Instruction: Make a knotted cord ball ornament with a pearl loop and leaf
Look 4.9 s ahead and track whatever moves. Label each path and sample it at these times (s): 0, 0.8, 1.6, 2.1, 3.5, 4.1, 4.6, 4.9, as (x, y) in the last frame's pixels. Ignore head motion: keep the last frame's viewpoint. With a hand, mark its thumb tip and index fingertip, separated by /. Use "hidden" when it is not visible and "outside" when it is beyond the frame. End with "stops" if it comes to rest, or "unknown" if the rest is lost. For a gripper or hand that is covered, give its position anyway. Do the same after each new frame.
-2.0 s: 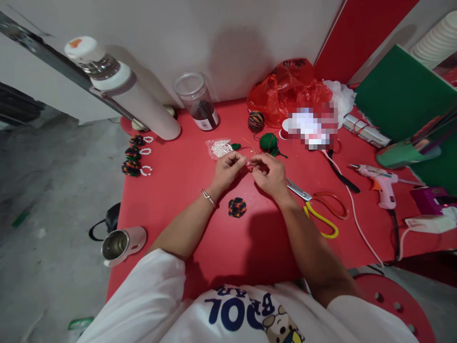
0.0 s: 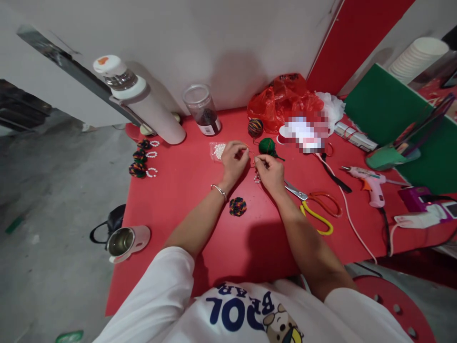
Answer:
red cord with white pearl loop: (257, 177) (255, 176) (257, 176) (257, 177) (260, 175) (257, 175) (255, 175) (248, 159)
left hand: (249, 150)/(248, 153) (252, 152)/(248, 154) (254, 157)/(251, 156) (255, 156)/(249, 160) (241, 159)/(245, 158) (249, 155)/(247, 156) stops
right hand: (255, 158)/(254, 160) (254, 159)/(252, 164) (253, 159)/(255, 166) (254, 160)/(255, 167) (264, 152)/(262, 156) (256, 157)/(254, 161) (249, 161)/(249, 167) (248, 162)/(246, 167)

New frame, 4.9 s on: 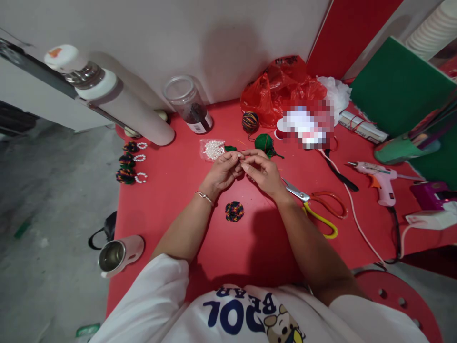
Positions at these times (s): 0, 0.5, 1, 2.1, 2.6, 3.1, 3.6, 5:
red cord with white pearl loop: (242, 161) (254, 177) (255, 176) (242, 162) (239, 162) (239, 162) (239, 162) (253, 177)
left hand: (240, 155)/(241, 160) (241, 155)/(244, 153) (240, 149)/(241, 150) (240, 149)/(237, 154) (241, 151)/(238, 158) stops
right hand: (243, 165)/(241, 170) (248, 156)/(248, 161) (251, 156)/(250, 159) (241, 163)/(241, 168) (240, 166)/(239, 170) (239, 166)/(239, 172) (239, 166)/(239, 172) (257, 161)/(255, 157)

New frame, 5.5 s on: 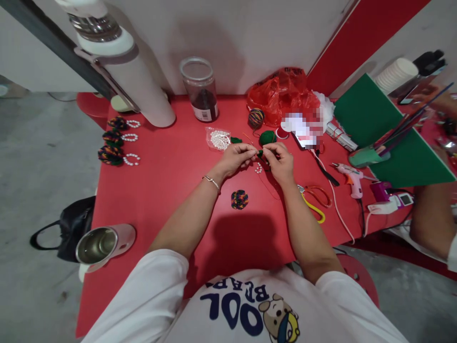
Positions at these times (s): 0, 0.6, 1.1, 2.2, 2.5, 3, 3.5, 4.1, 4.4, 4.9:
left hand: (261, 150)/(255, 154) (261, 149)/(256, 154) (261, 148)/(255, 154) (262, 150)/(258, 153) (263, 152)/(259, 156) (255, 159)/(255, 158) (255, 159)/(255, 158) (258, 158)/(256, 158) stops
right hand: (264, 148)/(262, 149) (260, 150)/(258, 149) (260, 150)/(262, 150) (257, 156)/(255, 154) (260, 156)/(258, 149) (265, 160)/(264, 163) (264, 162)/(262, 167) stops

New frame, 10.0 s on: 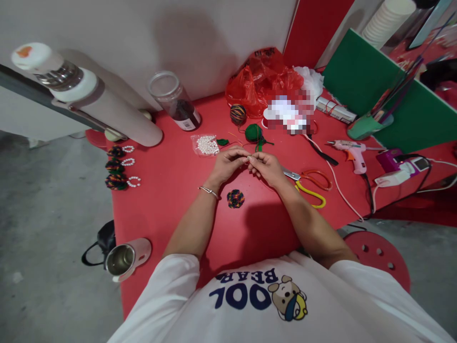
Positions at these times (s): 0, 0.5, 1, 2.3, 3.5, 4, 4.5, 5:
red cord with white pearl loop: (251, 169) (248, 167) (239, 172) (237, 173) (250, 171) (250, 170) (244, 174) (240, 172)
left hand: (251, 158)/(249, 156) (244, 159)/(241, 158) (239, 164)/(234, 162) (236, 168)/(234, 165) (240, 170)/(234, 174) (244, 168)/(241, 167) (244, 167)/(242, 160) (239, 168)/(238, 173)
right hand: (247, 156)/(248, 162) (246, 155)/(249, 160) (239, 165)/(241, 166) (241, 169)/(240, 173) (270, 146)/(267, 148) (256, 157)/(254, 158) (244, 162)/(243, 163) (240, 166)/(237, 168)

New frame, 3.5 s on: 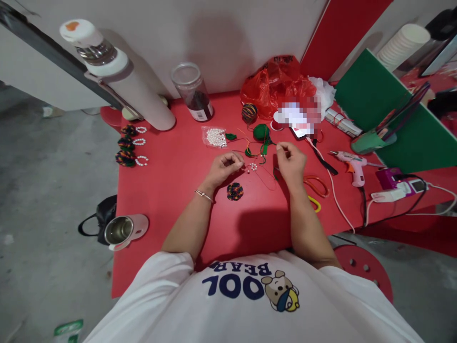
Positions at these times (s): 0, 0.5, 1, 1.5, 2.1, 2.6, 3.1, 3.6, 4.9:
red cord with white pearl loop: (253, 167) (254, 167) (247, 169) (243, 166) (243, 175) (246, 172) (246, 172) (248, 172) (258, 171)
left hand: (244, 163)/(238, 168) (248, 163)/(245, 162) (248, 162)/(247, 156) (244, 162)/(242, 167) (247, 158)/(245, 157) (238, 151)/(237, 154) (240, 154)/(238, 157) (242, 153)/(240, 158) (258, 179)/(260, 179)
right hand: (276, 146)/(273, 148) (260, 156)/(258, 157) (249, 157)/(247, 159) (245, 161)/(241, 162) (238, 164)/(238, 162) (241, 161)/(243, 164) (243, 160)/(244, 164) (244, 160)/(244, 165) (256, 146)/(257, 155)

